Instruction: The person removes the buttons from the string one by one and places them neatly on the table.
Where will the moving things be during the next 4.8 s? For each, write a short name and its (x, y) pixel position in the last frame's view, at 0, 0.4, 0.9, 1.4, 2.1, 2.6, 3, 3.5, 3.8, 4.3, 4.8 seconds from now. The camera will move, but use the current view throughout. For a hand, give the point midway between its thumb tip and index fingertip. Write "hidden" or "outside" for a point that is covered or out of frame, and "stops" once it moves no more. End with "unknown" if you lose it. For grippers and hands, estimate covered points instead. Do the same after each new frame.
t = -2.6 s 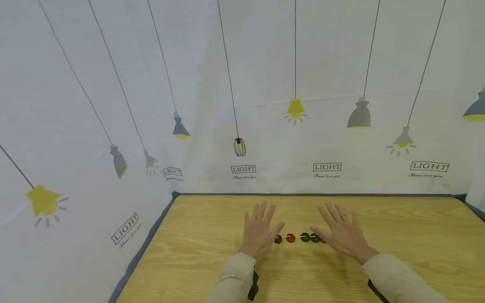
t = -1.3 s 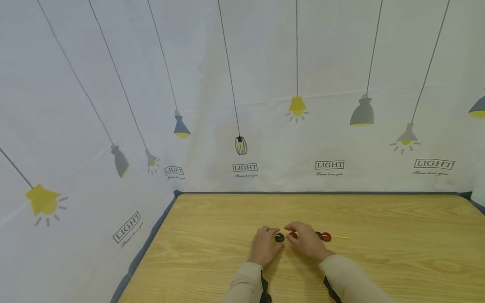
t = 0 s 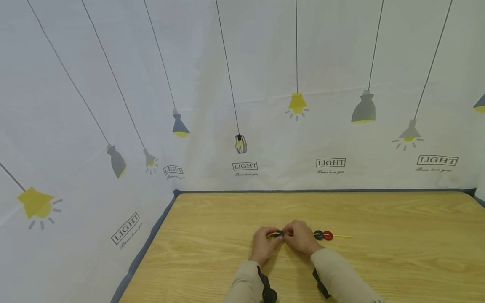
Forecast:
black button: (279, 234) (280, 231) (279, 229) (279, 228) (280, 227) (276, 227) (271, 227) (261, 233) (260, 236) stops
left hand: (279, 229) (280, 228) (280, 226) (279, 224) (279, 223) (276, 223) (272, 223) (262, 229) (261, 232) (260, 231) (280, 226)

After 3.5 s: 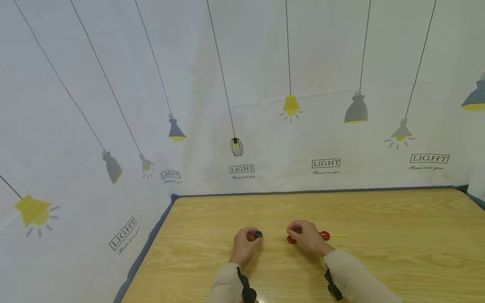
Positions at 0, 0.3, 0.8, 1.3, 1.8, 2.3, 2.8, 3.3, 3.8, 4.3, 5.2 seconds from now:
red button: (291, 239) (291, 239) (291, 239) (291, 239) (291, 239) (291, 239) (291, 239) (291, 239) (291, 239) (296, 232) (299, 232)
left hand: (260, 231) (258, 234) (258, 233) (277, 227) (283, 227) (279, 223) (278, 227) (287, 229) (287, 225) (287, 223) (283, 226)
right hand: (285, 227) (285, 227) (285, 228) (285, 228) (286, 227) (287, 227) (287, 227) (287, 227) (293, 225) stops

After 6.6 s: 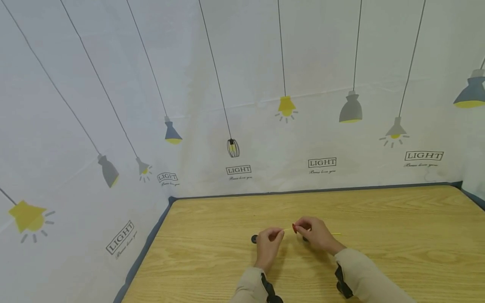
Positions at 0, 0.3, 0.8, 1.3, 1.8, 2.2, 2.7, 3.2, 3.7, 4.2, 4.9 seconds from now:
red button: (295, 228) (294, 229) (292, 228) (286, 229) (274, 227) (264, 227) (253, 229) (247, 233) (245, 238) (246, 239) hidden
yellow string: (289, 229) (290, 229) (294, 229) (293, 228) (290, 228) (289, 228) (289, 238) stops
left hand: (282, 226) (286, 225) (291, 225) (286, 225) (274, 223) (266, 223) (256, 224) (250, 227) (248, 233) (249, 235) (258, 222)

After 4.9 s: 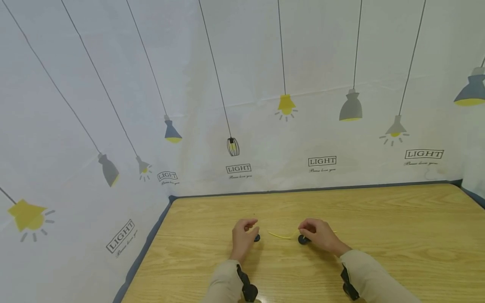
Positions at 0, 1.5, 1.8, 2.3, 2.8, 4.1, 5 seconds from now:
yellow string: (288, 238) (294, 228) (293, 230) (293, 239) stops
left hand: (258, 220) (290, 224) (286, 227) (291, 225) (293, 228) (294, 223) (289, 224)

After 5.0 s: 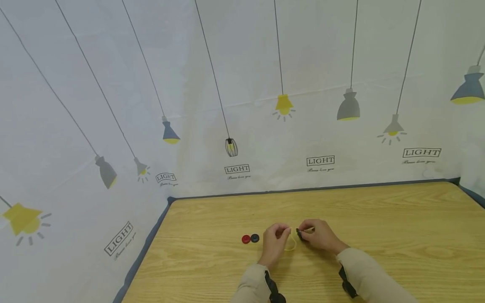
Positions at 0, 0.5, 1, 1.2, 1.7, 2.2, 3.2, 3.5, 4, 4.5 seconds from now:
black button: (299, 234) (299, 232) (297, 235) (298, 234) (300, 231) (296, 236) (295, 231) (292, 231) (281, 232) (266, 230)
yellow string: (293, 242) (294, 242) (294, 242) (294, 242) (294, 242) (295, 243) (298, 244) (298, 243) (292, 232) (287, 231)
left hand: (288, 224) (287, 228) (288, 225) (288, 226) (288, 229) (288, 226) (294, 225) (292, 227) (282, 227) (268, 226)

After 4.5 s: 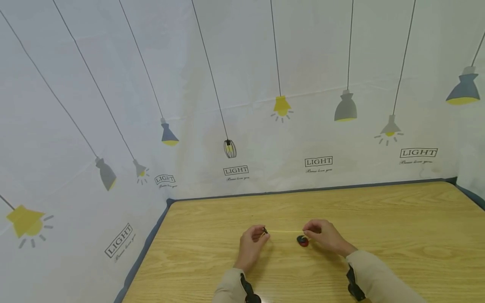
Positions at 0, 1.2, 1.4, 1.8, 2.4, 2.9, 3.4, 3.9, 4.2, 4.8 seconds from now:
black button: (264, 231) (242, 236) (236, 237) (232, 241) (236, 242) stops
yellow string: (286, 231) (283, 241) (283, 241) (283, 241) (283, 241) (283, 241) (283, 240) (289, 239) (294, 237) (297, 230)
left hand: (266, 226) (246, 233) (240, 232) (236, 235) (239, 236) (239, 235) (243, 229) (283, 230) (295, 233) (294, 225)

